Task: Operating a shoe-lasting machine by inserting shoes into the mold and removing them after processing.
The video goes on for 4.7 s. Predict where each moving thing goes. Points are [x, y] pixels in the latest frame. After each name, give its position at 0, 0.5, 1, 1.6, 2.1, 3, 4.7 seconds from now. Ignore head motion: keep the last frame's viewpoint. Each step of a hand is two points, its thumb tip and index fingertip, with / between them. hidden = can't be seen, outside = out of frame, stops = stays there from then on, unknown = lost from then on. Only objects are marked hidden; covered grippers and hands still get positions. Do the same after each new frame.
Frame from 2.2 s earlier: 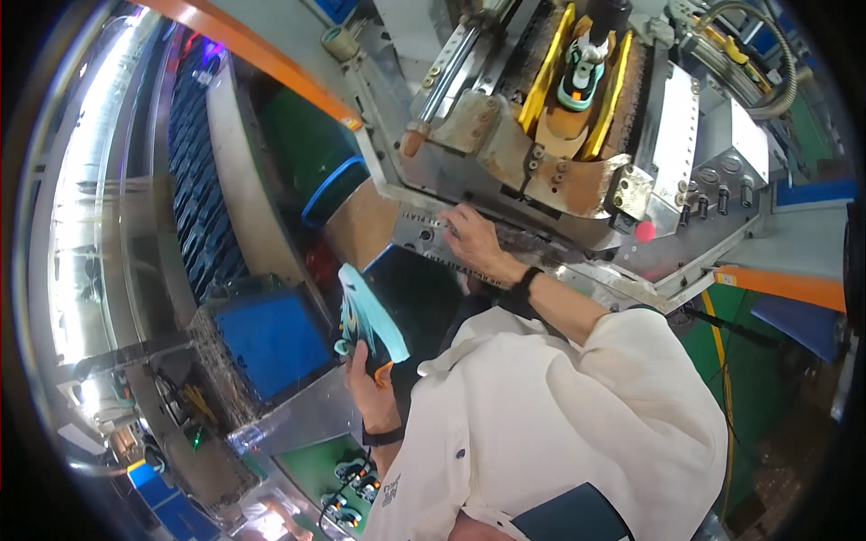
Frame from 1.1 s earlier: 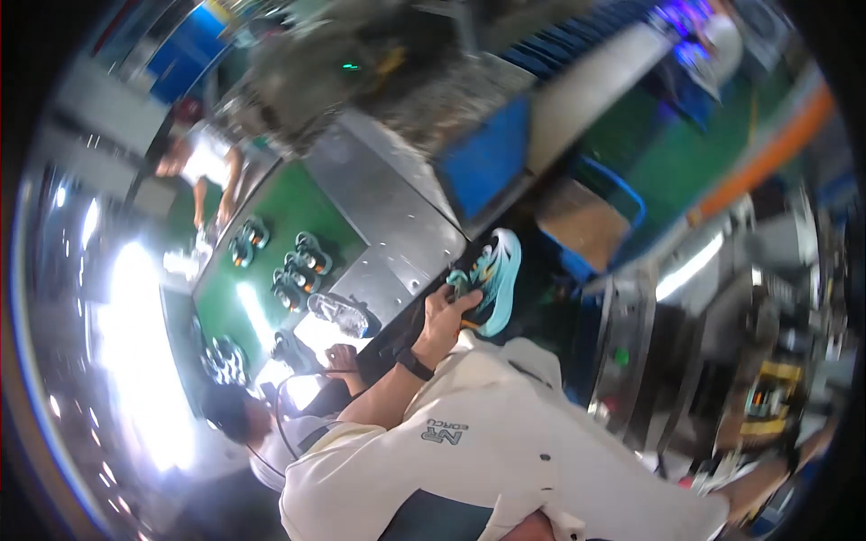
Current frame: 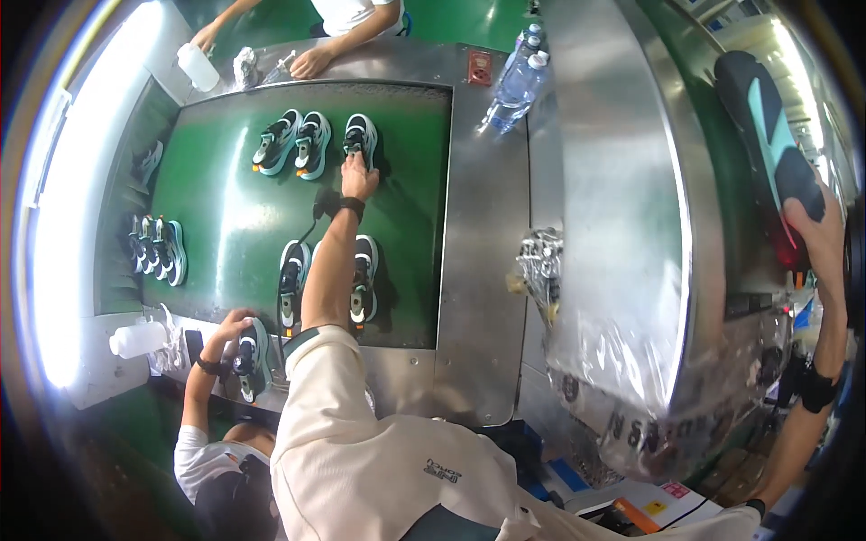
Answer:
black and turquoise sneaker: [771, 149] hidden [631, 532] outside outside outside outside
left hand: [374, 170]/[360, 152] [519, 389]/[524, 369] outside outside outside outside/[590, 537] outside/[540, 533]

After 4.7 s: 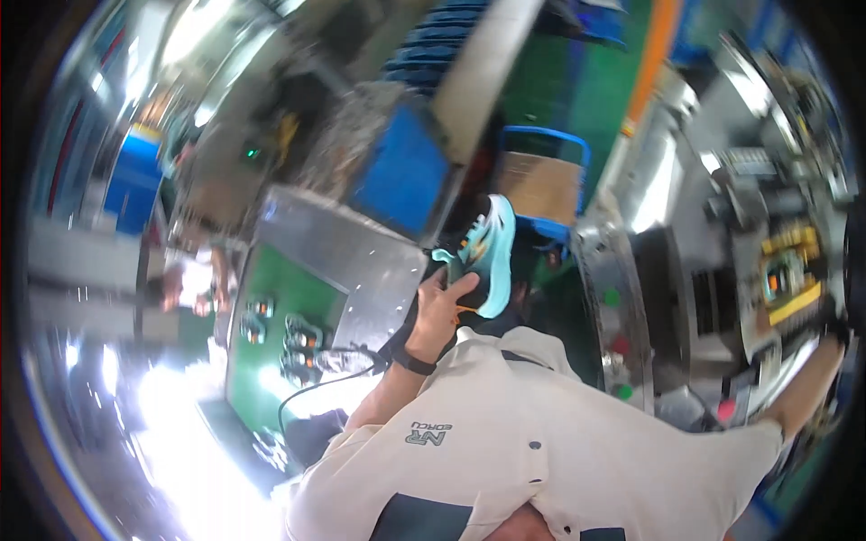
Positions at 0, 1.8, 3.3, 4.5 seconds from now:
black and turquoise sneaker: [483, 257] [254, 341] stops
black and turquoise sneaker: hidden [140, 167] [740, 437] [755, 251]
black and turquoise sneaker: hidden hidden [753, 247] [523, 259]
left hand: [464, 283]/[463, 271] [293, 278]/[296, 265] [746, 264]/[748, 229] [507, 275]/[509, 268]

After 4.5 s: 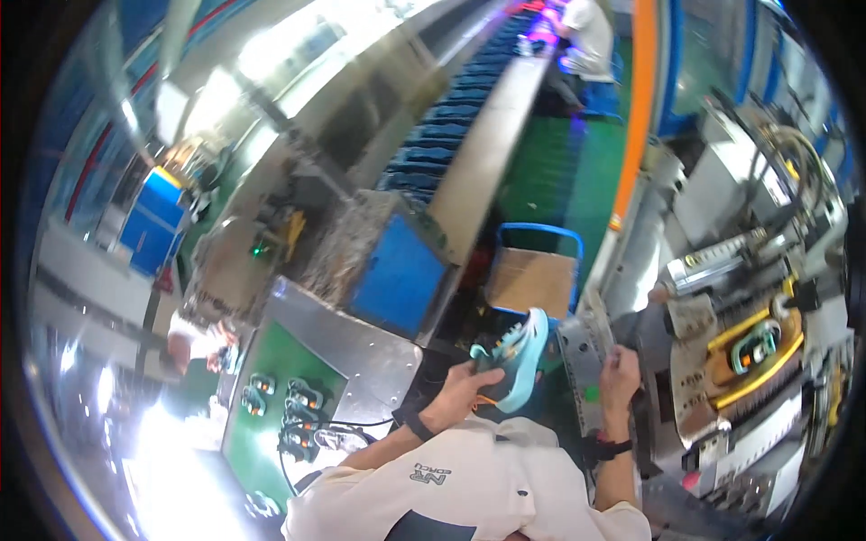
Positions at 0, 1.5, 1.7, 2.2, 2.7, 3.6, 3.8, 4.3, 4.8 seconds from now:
black and turquoise sneaker: [514, 360] [271, 368] [271, 368] [281, 374] hidden hidden hidden hidden hidden
left hand: [497, 374]/[502, 367] [254, 359]/[247, 364] [246, 360]/[242, 368] [287, 372]/[275, 377] [318, 376]/[310, 387] [332, 266]/[314, 253] [337, 266]/[324, 256] [338, 265]/[325, 255] [347, 262]/[336, 252]
right hand: [617, 360]/[622, 349] [427, 175]/[438, 166] [425, 175]/[437, 166] [403, 210]/[409, 202] [401, 196]/[406, 184] [606, 361]/[616, 355] [607, 366]/[617, 361] [606, 365]/[615, 360] [594, 374]/[611, 362]

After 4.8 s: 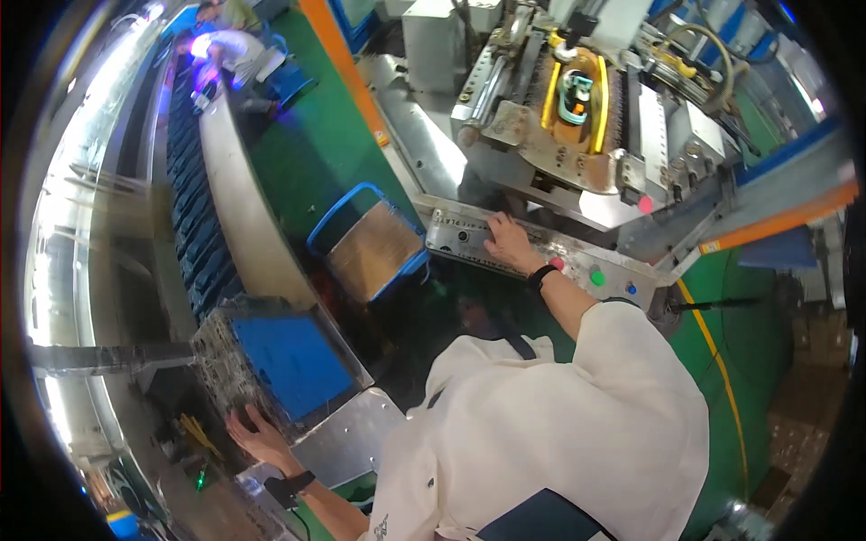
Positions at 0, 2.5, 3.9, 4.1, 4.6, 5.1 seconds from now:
left hand: [247, 406]/[233, 410] [229, 378]/[210, 374] [248, 398]/[217, 395] [251, 399]/[216, 395] [264, 414]/[230, 409] [272, 416]/[236, 409]

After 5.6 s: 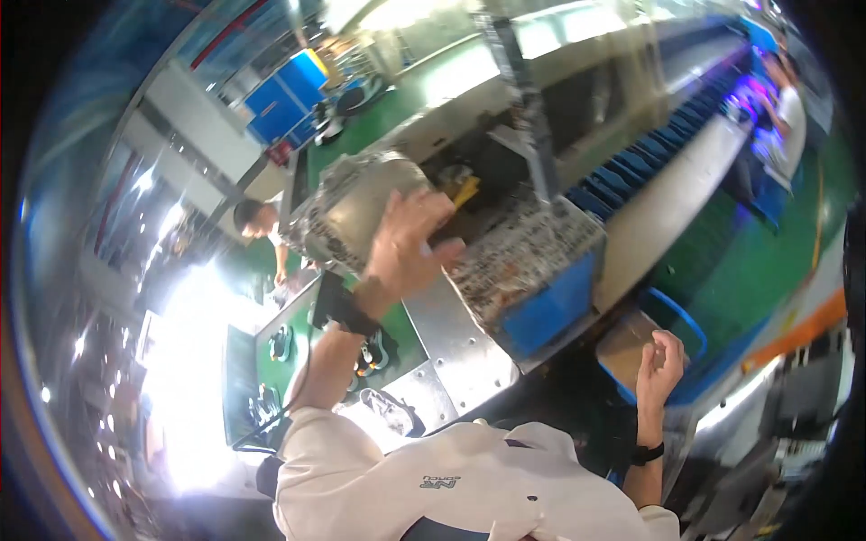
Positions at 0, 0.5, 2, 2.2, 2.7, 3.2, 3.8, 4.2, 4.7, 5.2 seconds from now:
black and turquoise sneaker: [325, 124] [318, 124] outside hidden hidden hidden hidden hidden hidden hidden
black and turquoise sneaker: hidden hidden hidden hidden hidden [722, 499] [578, 474] [461, 422] [352, 317] [348, 283]
left hand: [451, 248]/[444, 206] [333, 128]/[314, 116] [724, 517]/[768, 501] unknown
right hand: [649, 347]/[655, 336] [538, 255]/[539, 241] outside unknown

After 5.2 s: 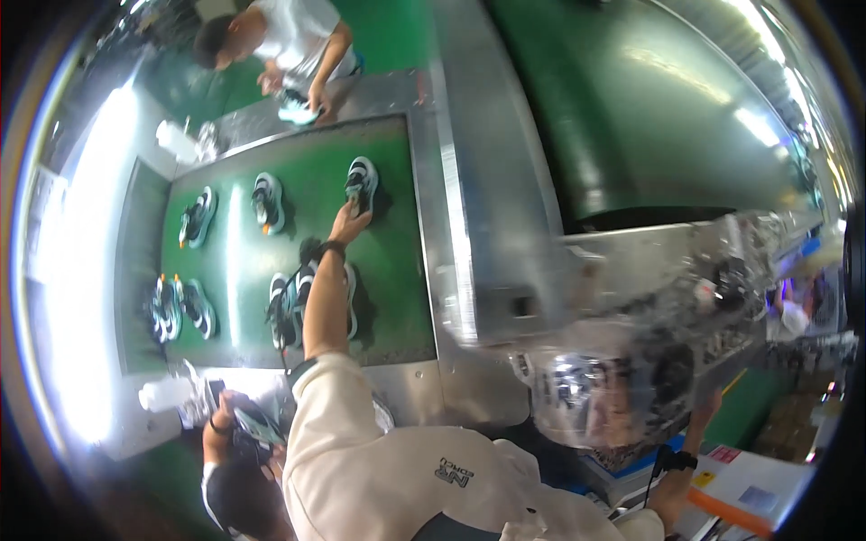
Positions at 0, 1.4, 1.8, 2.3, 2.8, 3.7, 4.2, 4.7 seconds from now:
black and turquoise sneaker: [360, 187] hidden [392, 281] [392, 281] hidden hidden hidden hidden
black and turquoise sneaker: hidden [703, 424] [663, 419] [689, 413] outside outside outside outside
left hand: [343, 218]/[330, 203] [664, 450]/[728, 410] [633, 419]/[673, 389] [658, 438]/[686, 388] outside outside [638, 523]/[639, 512] [618, 530]/[615, 526]
right hand: [707, 368]/[704, 364] [702, 455]/[735, 406] [664, 453]/[708, 411] [669, 443]/[696, 430] outside outside outside [575, 518]/[582, 516]

